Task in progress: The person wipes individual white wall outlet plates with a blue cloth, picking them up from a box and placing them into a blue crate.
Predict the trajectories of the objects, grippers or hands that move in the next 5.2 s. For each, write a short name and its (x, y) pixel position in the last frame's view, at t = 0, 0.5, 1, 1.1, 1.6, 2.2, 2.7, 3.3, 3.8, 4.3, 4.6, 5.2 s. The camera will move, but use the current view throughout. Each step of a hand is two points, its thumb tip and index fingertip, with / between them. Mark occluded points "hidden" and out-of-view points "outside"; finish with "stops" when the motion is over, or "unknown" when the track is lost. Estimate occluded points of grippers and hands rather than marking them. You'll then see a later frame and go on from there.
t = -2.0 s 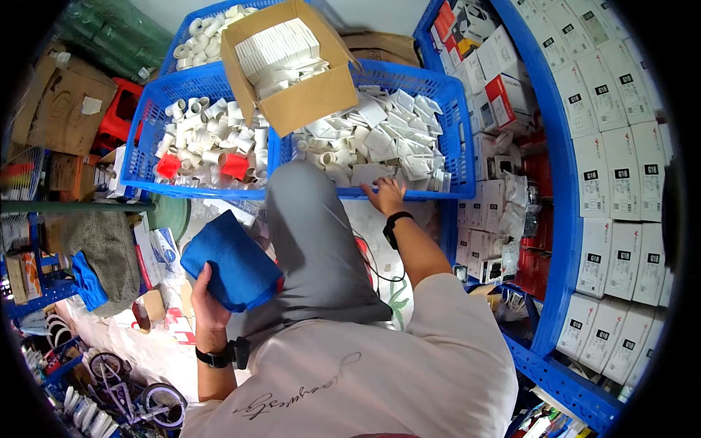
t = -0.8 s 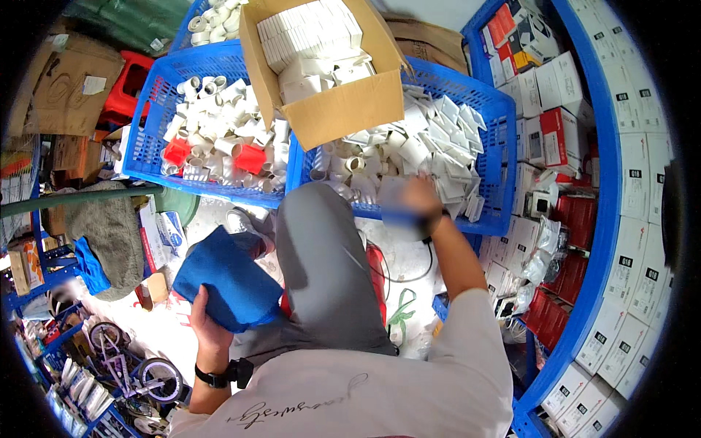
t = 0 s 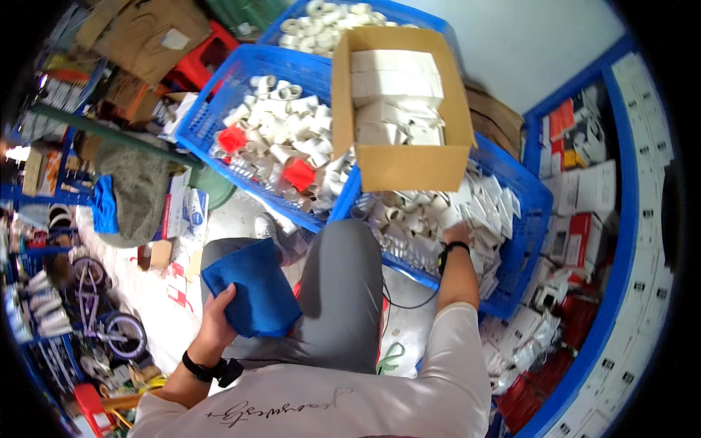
blue cloth: (252, 289) (265, 296) (277, 304) (262, 322) (228, 309) (231, 292) (242, 280) (261, 306) (251, 279) (263, 291) (244, 276) (221, 297)
white square wall plate: (453, 218) (453, 219) (319, 276) (267, 304) (240, 301) (269, 311) (267, 320) (297, 292) (270, 316) (279, 303) (262, 318) (254, 313)
left hand: (230, 284)/(241, 270) (246, 289)/(261, 274) (250, 293)/(279, 281) (230, 299)/(265, 286) (217, 309)/(235, 282) (224, 300)/(244, 281) (255, 316)/(260, 291) (264, 323)/(273, 301) (252, 299)/(270, 288) (263, 308)/(275, 299) (252, 306)/(265, 293) (207, 296)/(224, 279)
right hand: (448, 231)/(458, 224) (448, 230)/(459, 217) (345, 342)/(342, 317) (309, 353)/(297, 334) (276, 346)/(269, 326) (282, 330)/(270, 288) (278, 336)/(271, 295) (301, 317)/(308, 270) (280, 335)/(271, 292) (290, 321)/(281, 279) (273, 337)/(260, 294) (272, 332)/(258, 276)

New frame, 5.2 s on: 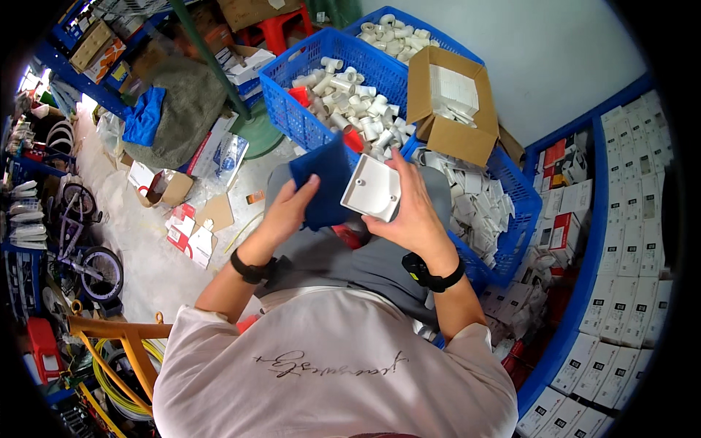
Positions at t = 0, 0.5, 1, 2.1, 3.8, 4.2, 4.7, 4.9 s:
blue cloth: (323, 183) (335, 202) (337, 192) (325, 199) (325, 195) (341, 205) (335, 204) (350, 183)
white square wall plate: (371, 188) (371, 199) (381, 203) (382, 204) (383, 189) (356, 207) (370, 204) (369, 218)
left hand: (315, 175)/(328, 170) (342, 188)/(348, 181) (341, 192)/(349, 185) (323, 189)/(333, 181) (310, 183)/(326, 175) (343, 213)/(357, 203) (322, 192)/(342, 190) (346, 216)/(357, 188)
right hand: (374, 215)/(400, 149) (367, 234)/(416, 155) (367, 238)/(411, 159) (368, 233)/(405, 164) (373, 216)/(399, 164) (355, 236)/(369, 174) (362, 227)/(394, 167) (360, 236)/(386, 174)

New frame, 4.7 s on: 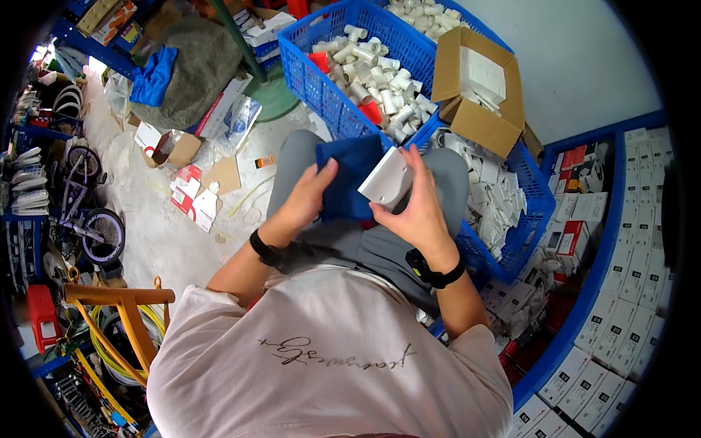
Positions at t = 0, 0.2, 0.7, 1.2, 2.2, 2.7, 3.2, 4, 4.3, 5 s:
blue cloth: (349, 175) (368, 155) (376, 171) (360, 192) (358, 179) (366, 172) (372, 176) (378, 184) (376, 188) (382, 181)
white square wall plate: (387, 180) (384, 195) (400, 182) (440, 157) (400, 176) (392, 187) (393, 191) (415, 170) (418, 168) (410, 184)
left hand: (337, 162)/(358, 161) (360, 190)/(375, 161) (361, 199)/(380, 174) (355, 176)/(366, 169) (365, 173)/(375, 168) (370, 179)/(383, 175) (376, 184)/(391, 179) (374, 190)/(390, 188) (377, 187)/(391, 185) (382, 190)/(393, 176)
right hand: (376, 203)/(417, 144) (373, 213)/(408, 150) (388, 204)/(423, 148) (474, 151)/(432, 138) (391, 203)/(421, 150) (377, 213)/(405, 160) (383, 213)/(414, 159) (394, 195)/(432, 152) (393, 195)/(432, 151) (402, 196)/(425, 147)

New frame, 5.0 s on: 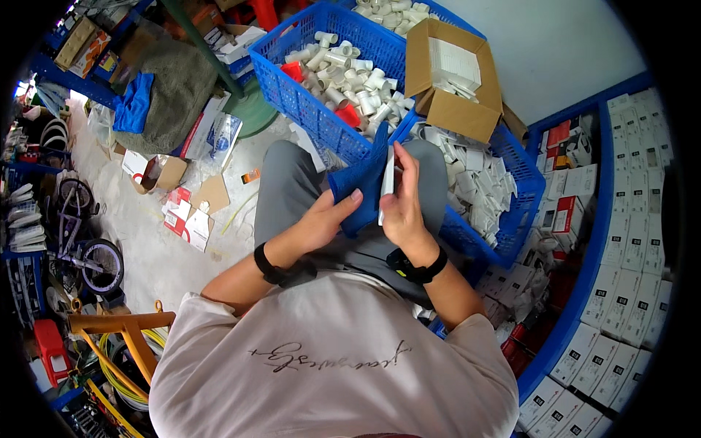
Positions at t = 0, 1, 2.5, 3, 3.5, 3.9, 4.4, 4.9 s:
blue cloth: (360, 184) (386, 165) (353, 169) (346, 173) (351, 153) (346, 172) (348, 167) (389, 183)
white square wall plate: (388, 184) (352, 210) (379, 177) (376, 177) (366, 186) (373, 185) (373, 186) (420, 170)
left hand: (360, 193)/(372, 178) (345, 188)/(374, 178) (349, 184)/(379, 169) (341, 177)/(374, 168) (343, 163)/(377, 159) (345, 183)/(369, 168) (347, 177)/(368, 158) (373, 230)/(400, 197)
right hand: (380, 197)/(400, 144) (330, 236)/(331, 183) (357, 196)/(390, 126) (346, 196)/(383, 122) (334, 211)/(347, 147) (348, 203)/(381, 132) (351, 205)/(376, 135) (449, 149)/(400, 123)

